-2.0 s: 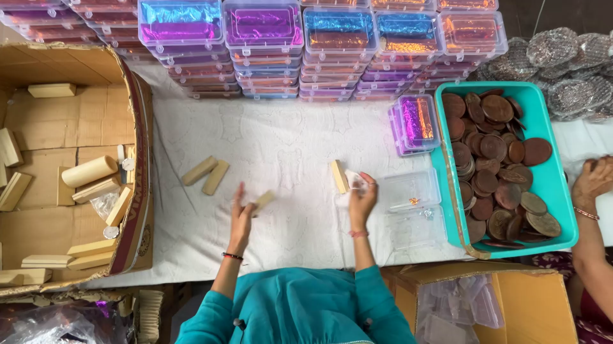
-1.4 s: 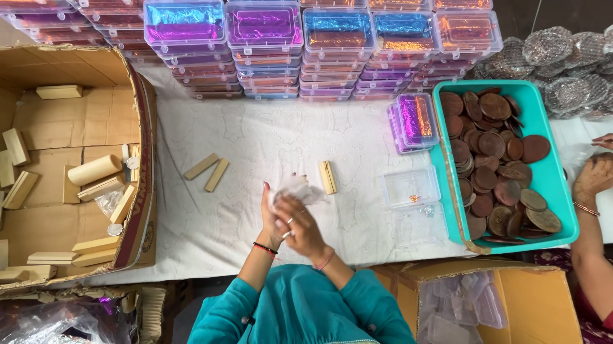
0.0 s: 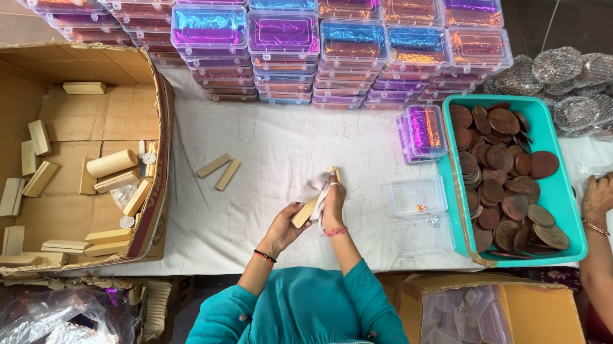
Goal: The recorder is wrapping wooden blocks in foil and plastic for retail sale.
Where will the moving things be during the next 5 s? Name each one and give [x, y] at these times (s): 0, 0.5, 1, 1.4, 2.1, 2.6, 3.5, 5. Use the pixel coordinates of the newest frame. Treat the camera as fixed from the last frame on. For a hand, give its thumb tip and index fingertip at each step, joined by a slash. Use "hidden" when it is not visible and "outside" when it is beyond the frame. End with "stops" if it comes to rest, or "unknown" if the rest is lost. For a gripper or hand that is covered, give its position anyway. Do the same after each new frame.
pale wooden block: [305, 213] [297, 214] [295, 200] [299, 191] [309, 210] [304, 212] [317, 200] [297, 201]
small white wiping cloth: [319, 194] [299, 190] [301, 202] [290, 201] [307, 184] [304, 193] [327, 181] [301, 212]
left hand: [299, 204]/[304, 204] [279, 189]/[307, 197] [285, 189]/[292, 177] [277, 186]/[297, 175] [304, 193]/[306, 179] [300, 200]/[293, 174] [317, 206]/[303, 184] [288, 194]/[295, 184]
right hand: [333, 176]/[323, 179] [308, 202]/[295, 187] [305, 212]/[299, 196] [301, 226]/[284, 207] [316, 183]/[309, 170] [313, 204]/[312, 188] [325, 177]/[322, 172] [306, 206]/[301, 187]

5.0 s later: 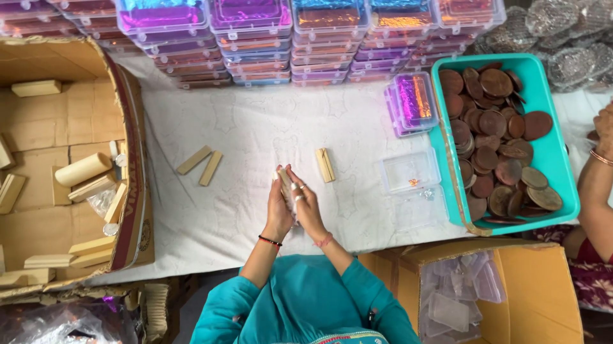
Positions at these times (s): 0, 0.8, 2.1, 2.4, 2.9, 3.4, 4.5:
pale wooden block: [285, 183] [272, 186] [276, 183] [280, 180] [339, 150] stops
pale wooden block: [326, 164] [326, 164] [285, 183] [287, 178] [343, 148] [347, 153] [347, 153]
pale wooden block: [211, 168] [211, 168] [211, 168] [211, 168] [211, 161] [262, 178] [279, 212]
small white wiping cloth: [290, 196] [256, 206] [304, 198] [303, 200] [349, 166] [342, 177] [296, 186]
left hand: [276, 178]/[282, 166] [262, 179]/[278, 166] [279, 181]/[287, 170] [287, 180]/[295, 174] [234, 170]/[220, 158] [250, 180]/[254, 162] [264, 175]/[302, 173]
right hand: [295, 189]/[287, 170] [280, 221]/[262, 211] [295, 197]/[295, 196] [295, 196]/[296, 193] [337, 167]/[350, 165] [339, 171]/[347, 162] [300, 191]/[291, 186]

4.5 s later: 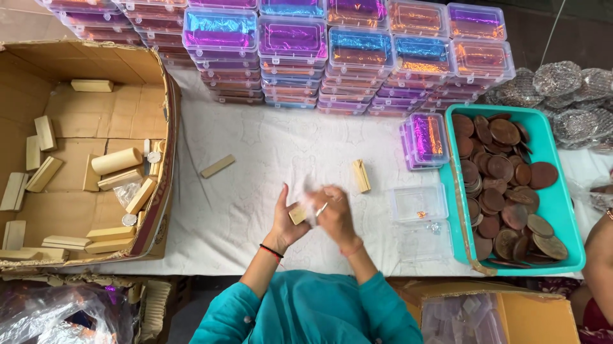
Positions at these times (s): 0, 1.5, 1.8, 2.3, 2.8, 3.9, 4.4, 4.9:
pale wooden block: [300, 213] [296, 201] [314, 193] [309, 188] [301, 185] [313, 171] [300, 163] [315, 171]
small white wiping cloth: [312, 196] [305, 191] [307, 203] [323, 175] [311, 170] [323, 170] [302, 167] [321, 164]
left hand: [282, 184]/[317, 187] [280, 179]/[313, 178] [286, 186]/[312, 180] [292, 170]/[320, 166] [287, 166]/[308, 159] [301, 166]/[312, 150] [292, 159]/[307, 148] [308, 161]/[321, 149]
right hand: [315, 202]/[308, 195] [309, 196]/[302, 180] [306, 221]/[296, 212] [320, 189]/[314, 174] [316, 194]/[309, 174] [324, 176]/[323, 154] [309, 174]/[311, 147] [325, 165]/[327, 141]

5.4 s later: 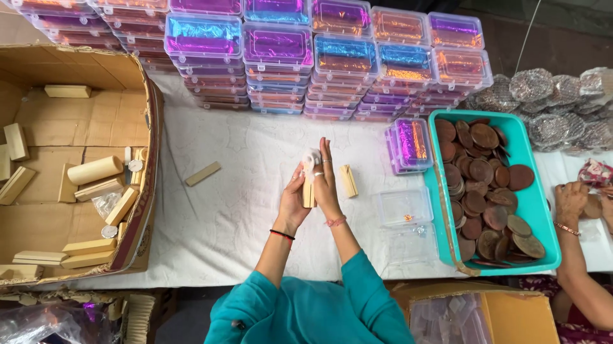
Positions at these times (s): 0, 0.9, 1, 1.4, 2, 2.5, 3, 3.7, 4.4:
pale wooden block: [308, 188] [303, 172] [301, 174] [293, 182] [323, 162] stops
pale wooden block: [202, 174] [202, 174] [202, 174] [202, 174] [205, 173] [294, 167] [294, 180] [295, 173] [289, 183]
small white wiping cloth: [312, 162] [298, 188] [313, 175] [299, 203] [322, 187] [318, 169] [308, 188] [286, 194] [302, 172]
left hand: [300, 174]/[305, 159] [303, 175]/[311, 169] [311, 182]/[317, 176] [286, 175]/[288, 162] [205, 186]/[204, 170] [291, 165]/[297, 148] [291, 168]/[302, 159] [286, 168]/[295, 148] [282, 162]/[300, 148]
right hand: [315, 167]/[319, 141] [300, 196]/[308, 175] [312, 180]/[315, 162] [297, 202]/[295, 192] [325, 191]/[325, 174] [323, 170]/[332, 160] [308, 203]/[306, 181] [303, 206]/[287, 191] [304, 194]/[293, 183]

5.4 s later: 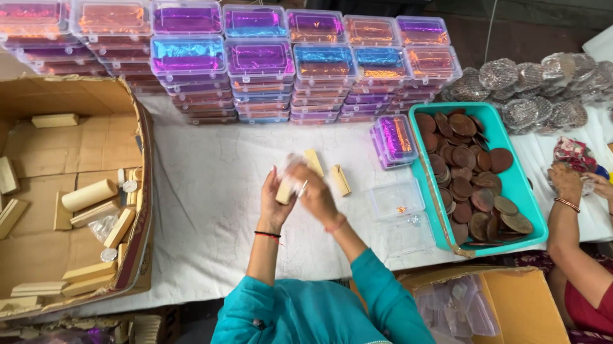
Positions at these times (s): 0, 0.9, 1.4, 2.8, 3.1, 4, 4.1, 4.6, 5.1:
pale wooden block: [313, 162] [313, 162] [313, 162] [313, 162] [313, 162] [293, 194] [294, 195] [299, 189] [311, 159]
pale wooden block: [285, 188] [296, 182] [284, 184] [292, 185] [264, 185] [281, 196] [285, 197] [291, 187] [306, 159]
small white wiping cloth: [294, 169] [305, 165] [287, 175] [297, 172] [302, 191] [306, 217] [304, 218] [305, 223] [313, 190]
clear hinged plastic box: [400, 216] [400, 216] [400, 216] [400, 216] [400, 216] [400, 216] [400, 216] [400, 216] [369, 202]
left hand: [272, 169]/[289, 157] [286, 171]/[292, 156] [284, 174]/[285, 155] [281, 168]/[294, 188] [252, 174]/[262, 174] [276, 187]/[279, 185] [282, 184]/[290, 182] [296, 186]/[294, 177] [289, 183]/[288, 177]
right hand: [301, 184]/[285, 174] [313, 179]/[299, 162] [303, 195]/[287, 184] [299, 174]/[293, 160] [299, 191]/[297, 183] [310, 200]/[300, 195] [310, 202]/[300, 198] [297, 206]/[300, 202] [308, 172]/[317, 164]

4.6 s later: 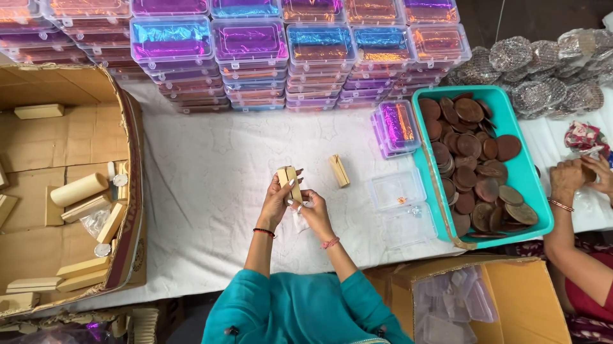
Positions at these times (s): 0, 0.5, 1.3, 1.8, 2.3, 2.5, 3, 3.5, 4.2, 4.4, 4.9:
pale wooden block: [294, 184] [307, 151] stops
pale wooden block: [284, 183] [302, 152] stops
small white wiping cloth: [301, 218] [310, 183] hidden hidden [350, 163] [356, 151] [302, 168] [307, 159] [279, 161] [323, 143] [319, 158]
clear hinged plastic box: [400, 206] [368, 194] [318, 175] [284, 172] [306, 177] [311, 170] [313, 173] [305, 170] [305, 169] [307, 174] [300, 174]
left hand: [291, 180]/[290, 170] [284, 176]/[285, 170] [271, 161]/[294, 163] [258, 196]/[265, 170] [279, 184]/[283, 158] [286, 183]/[292, 168] [290, 170]/[301, 169] [281, 168]/[292, 155] [270, 163]/[288, 174] [270, 162]/[295, 155] [269, 159]/[281, 153]
right hand: [292, 201]/[296, 197] [305, 164]/[314, 156] [336, 221]/[323, 211] [324, 202]/[311, 201] [351, 160]/[357, 151] [351, 151]/[352, 144] [313, 172]/[309, 158] [321, 169]/[314, 151] [290, 181]/[274, 166] [329, 156]/[324, 132] [321, 166]/[317, 157]

